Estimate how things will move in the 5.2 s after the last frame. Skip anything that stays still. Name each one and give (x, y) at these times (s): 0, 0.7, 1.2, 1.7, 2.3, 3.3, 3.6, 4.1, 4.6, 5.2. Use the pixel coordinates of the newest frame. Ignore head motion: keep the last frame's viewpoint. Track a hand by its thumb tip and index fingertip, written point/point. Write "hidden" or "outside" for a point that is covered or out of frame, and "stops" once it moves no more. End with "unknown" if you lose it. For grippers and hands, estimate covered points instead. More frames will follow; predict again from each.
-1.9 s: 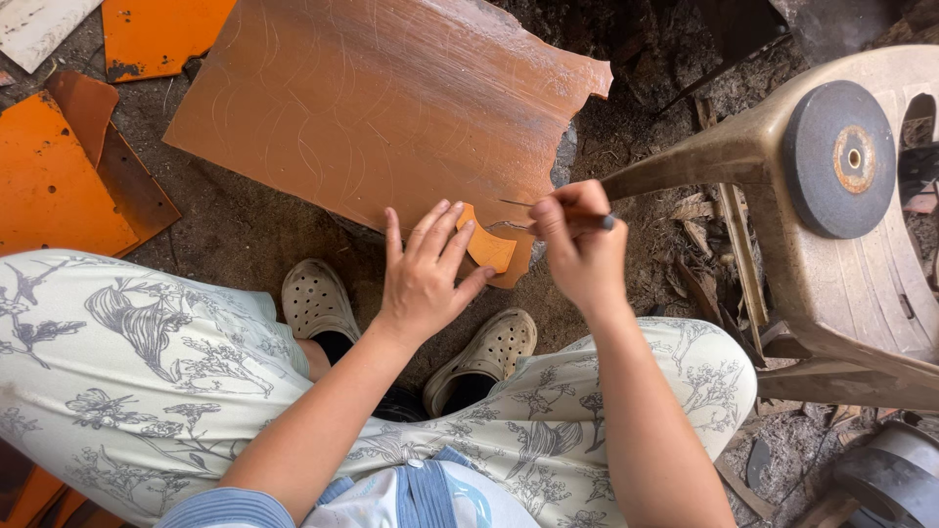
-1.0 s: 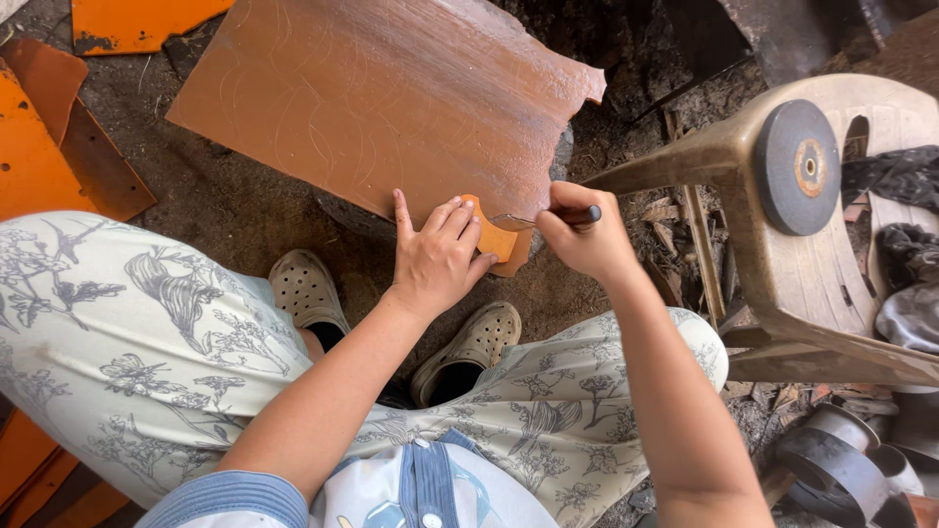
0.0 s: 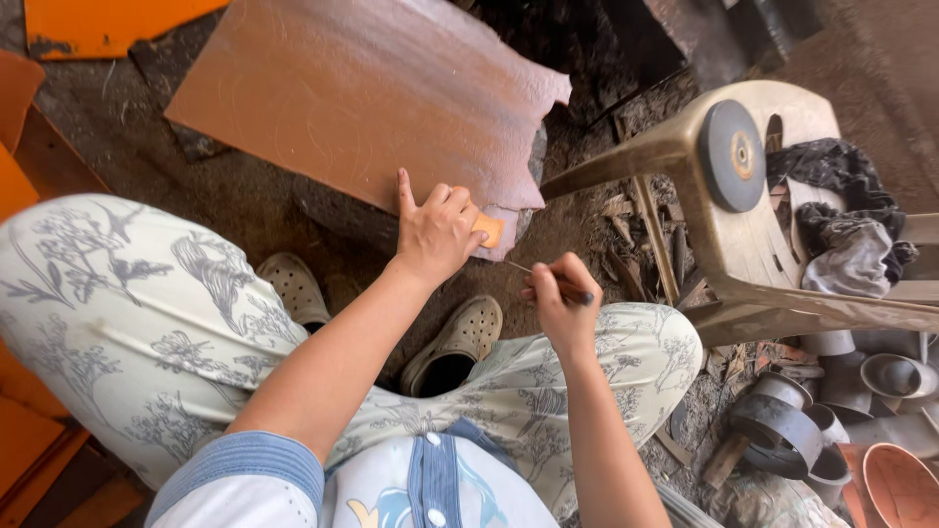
small curved orange template: (483, 226) (491, 224) (491, 229) (486, 224) (494, 217) (490, 220) (485, 226) (484, 220) (465, 198) (482, 219)
scriber with dark wooden handle: (558, 285) (549, 262) (557, 264) (516, 281) (475, 248) (613, 230) (582, 217) (510, 188) (490, 221) (508, 177)
left hand: (479, 236)/(468, 217) (480, 219)/(478, 209) (479, 206)/(490, 175) (476, 210)/(485, 160) (477, 192)/(479, 181) (477, 204)/(486, 185) (474, 243)/(473, 219) (479, 250)/(477, 212) (481, 259)/(482, 221) (480, 251)/(476, 213)
right hand: (540, 261)/(544, 278) (538, 239)/(540, 253) (539, 237)/(542, 255) (493, 255)/(498, 264) (458, 227)/(460, 210) (603, 212)/(606, 223) (570, 198)/(574, 207) (489, 172)/(502, 187) (468, 202)/(492, 218) (482, 160)/(499, 177)

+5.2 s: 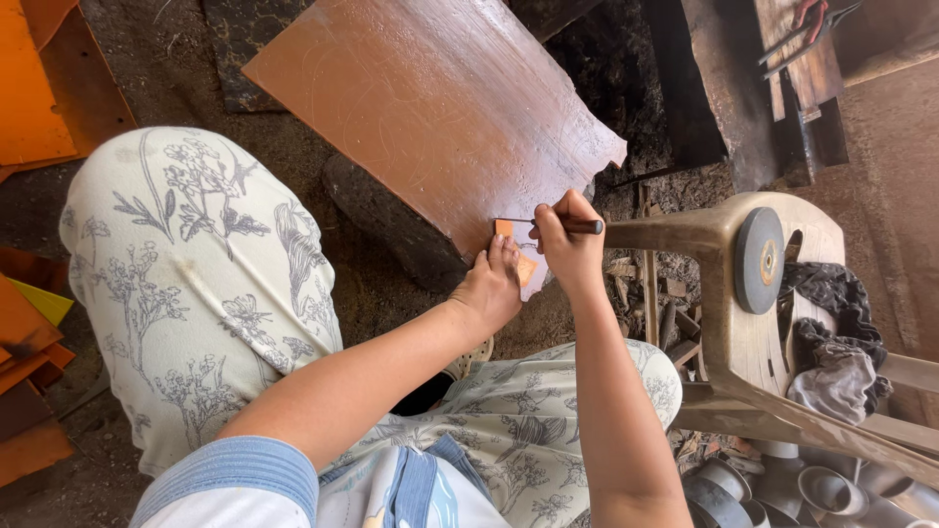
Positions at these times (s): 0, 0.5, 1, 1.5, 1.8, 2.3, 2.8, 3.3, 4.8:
large brown sheet: (437, 114) (437, 114) (466, 123) (462, 140) (461, 100) outside hidden outside outside
small curved orange template: (516, 255) (519, 259) (517, 259) (539, 280) (545, 256) (577, 215) outside outside (357, 70)
scriber with dark wooden handle: (562, 224) (587, 246) (534, 290) (570, 301) (578, 278) (624, 248) (648, 13) (82, 51) (399, 72)
left hand: (506, 286)/(512, 248) (500, 283)/(512, 251) (433, 176)/(392, 132) (370, 154)/(355, 135) (367, 157)/(347, 135) (253, 118)/(205, 74) unknown
right hand: (540, 202)/(553, 223) (567, 221)/(576, 242) (513, 290)/(531, 285) (541, 303)/(563, 296) (555, 268)/(577, 263) (594, 236)/(627, 233) (556, 11)/outside (48, 100)/(48, 43) (391, 71)/(385, 61)

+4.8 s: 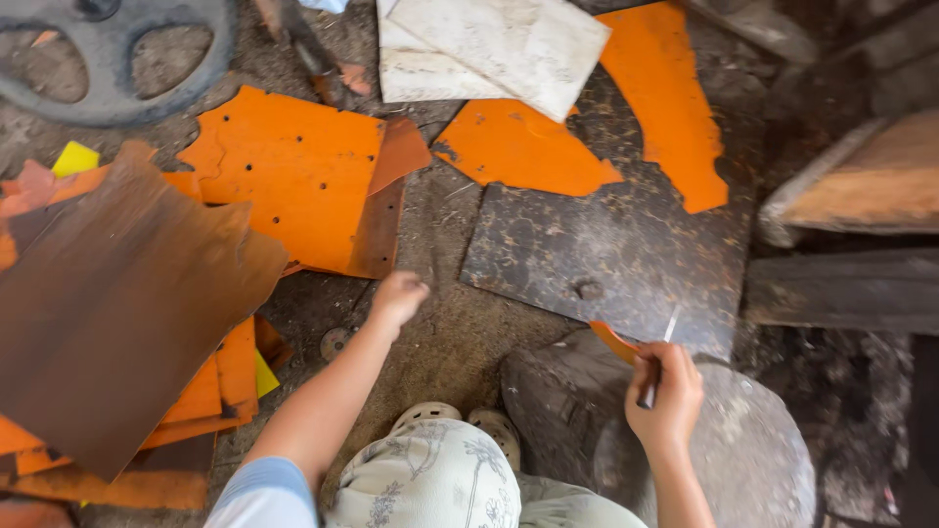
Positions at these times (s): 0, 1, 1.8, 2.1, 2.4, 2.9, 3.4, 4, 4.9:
small curved orange template: (613, 342) (600, 327) (594, 330) (592, 333) (589, 330) (606, 354) outside outside outside
scriber with dark wooden handle: (654, 370) (649, 358) (644, 362) (644, 364) (641, 359) (659, 382) outside outside outside
square orange sheet with dark edges: (379, 232) (379, 232) (379, 232) (369, 225) (370, 219) (390, 223) (654, 293) (740, 443) outside
left hand: (426, 287)/(416, 275) (325, 252)/(314, 256) (348, 267)/(302, 274) (361, 267)/(333, 276) (366, 247)/(358, 248) (436, 264)/(428, 260) (639, 392)/(625, 342) (609, 452)/(590, 374) outside
right hand: (645, 359)/(646, 355) (635, 349)/(642, 349) (626, 350)/(632, 350) (626, 351)/(632, 350) (626, 349)/(631, 348) (641, 366)/(649, 367) outside outside outside

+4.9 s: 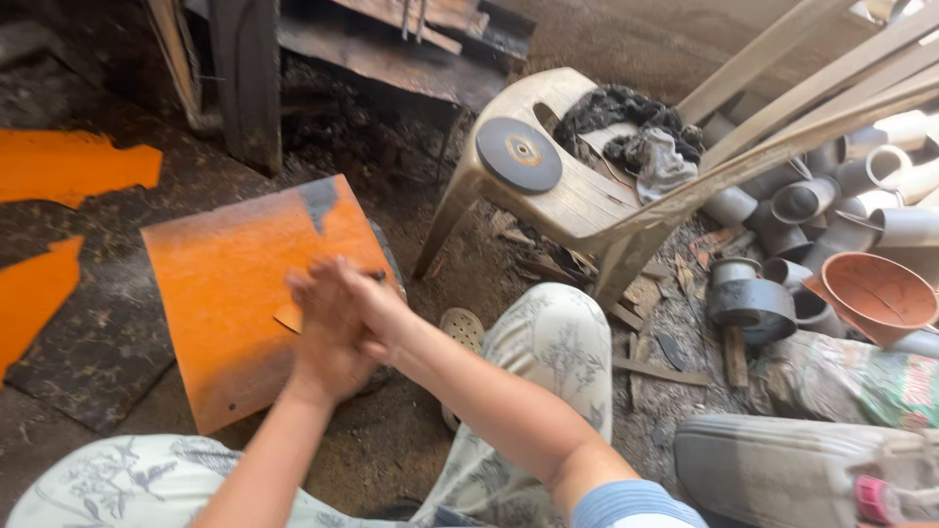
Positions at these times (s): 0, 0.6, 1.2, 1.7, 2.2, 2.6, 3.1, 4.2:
scriber with dark wooden handle: (370, 277) (540, 69) (660, 27) (521, 84) (358, 150) (322, 195) (285, 208) (328, 195)
gray and black rag: (634, 139) (634, 139) (597, 87) (268, 37) (235, 199) (259, 202) (221, 259) (234, 242)
left hand: (368, 318)/(339, 266) (204, 249)/(187, 236) (216, 276)/(215, 265) (206, 242)/(164, 212) (211, 171)/(218, 176) (196, 205)/(236, 200) (160, 236)/(222, 218) (163, 243)/(209, 217)
right hand: (349, 254)/(317, 259) (523, 79)/(535, 49) (644, 22)/(653, 30) outside (317, 132)/(342, 137) (285, 187)/(282, 191) (241, 199)/(249, 207) (273, 180)/(244, 186)

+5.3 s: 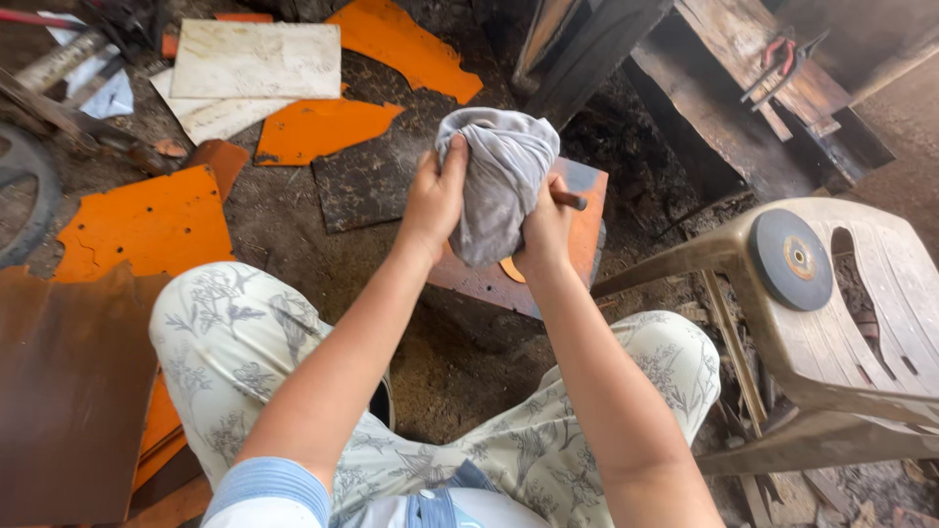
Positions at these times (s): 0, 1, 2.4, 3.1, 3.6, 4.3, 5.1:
scriber with dark wooden handle: (565, 198) (583, 187) (627, 202) (511, 203) (461, 99) (450, 207) (535, 264)
square orange sheet with dark edges: (528, 242) (528, 242) (528, 242) (440, 136) (436, 140) (475, 170) (494, 191)
gray and black rag: (496, 179) (491, 186) (588, 199) (503, 195) (447, 101) (439, 186) (544, 245)
left hand: (453, 142)/(462, 146) (448, 140)/(431, 140) (493, 282)/(479, 255) (438, 237)/(399, 201) (428, 232)/(389, 207) (427, 238)/(376, 199) (424, 236)/(379, 198)
right hand: (540, 165)/(530, 168) (515, 203)/(560, 176) (563, 194)/(619, 189) (495, 199)/(512, 184) (445, 114)/(460, 96) (461, 199)/(469, 179) (538, 263)/(553, 246)

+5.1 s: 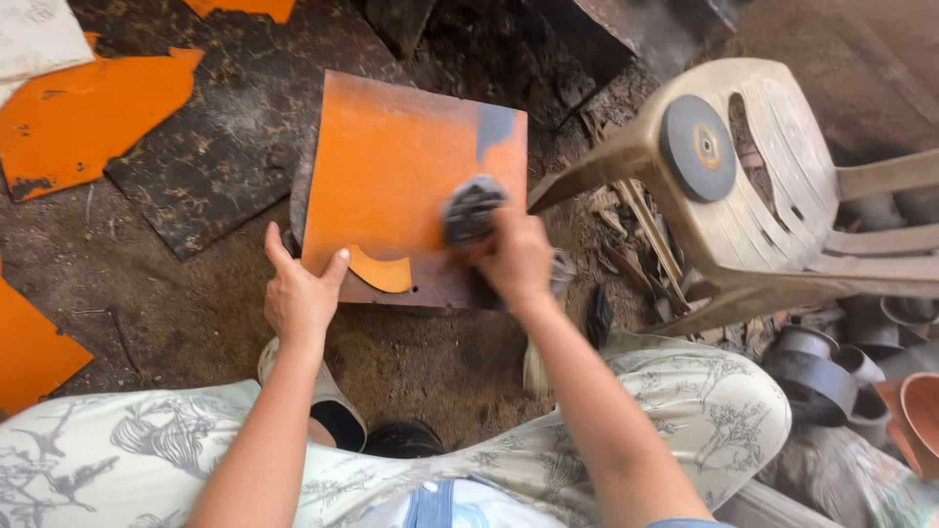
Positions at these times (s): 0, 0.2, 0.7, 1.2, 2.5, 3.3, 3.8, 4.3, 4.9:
small curved orange template: (380, 271) (380, 271) (332, 223) (371, 178) (371, 178) (371, 178) (371, 178) (371, 178) (348, 244)
scriber with dark wooden handle: (481, 246) (599, 224) (526, 256) (526, 248) (405, 289) (566, 272) (873, 153) (476, 179) (381, 244)
square orange sheet with dark edges: (415, 191) (418, 206) (433, 196) (435, 190) (430, 184) (435, 196) (416, 207) stops
gray and black rag: (484, 223) (575, 222) (505, 243) (507, 238) (370, 270) (498, 239) (783, 152) (803, 166) (803, 166)
left hand: (345, 258)/(269, 229) (338, 260)/(261, 238) (288, 226)/(288, 216) (342, 271)/(323, 249) (300, 228)/(302, 257) (391, 256)/(350, 226) (339, 189)/(331, 165) (179, 154)/(194, 158) (277, 248)/(266, 237)
right hand: (483, 244)/(496, 222) (566, 234)/(597, 216) (495, 262)/(524, 247) (504, 255)/(524, 241) (371, 319)/(396, 293) (528, 282)/(564, 253) (828, 130)/(890, 145) (454, 191)/(456, 166) (361, 252)/(370, 237)

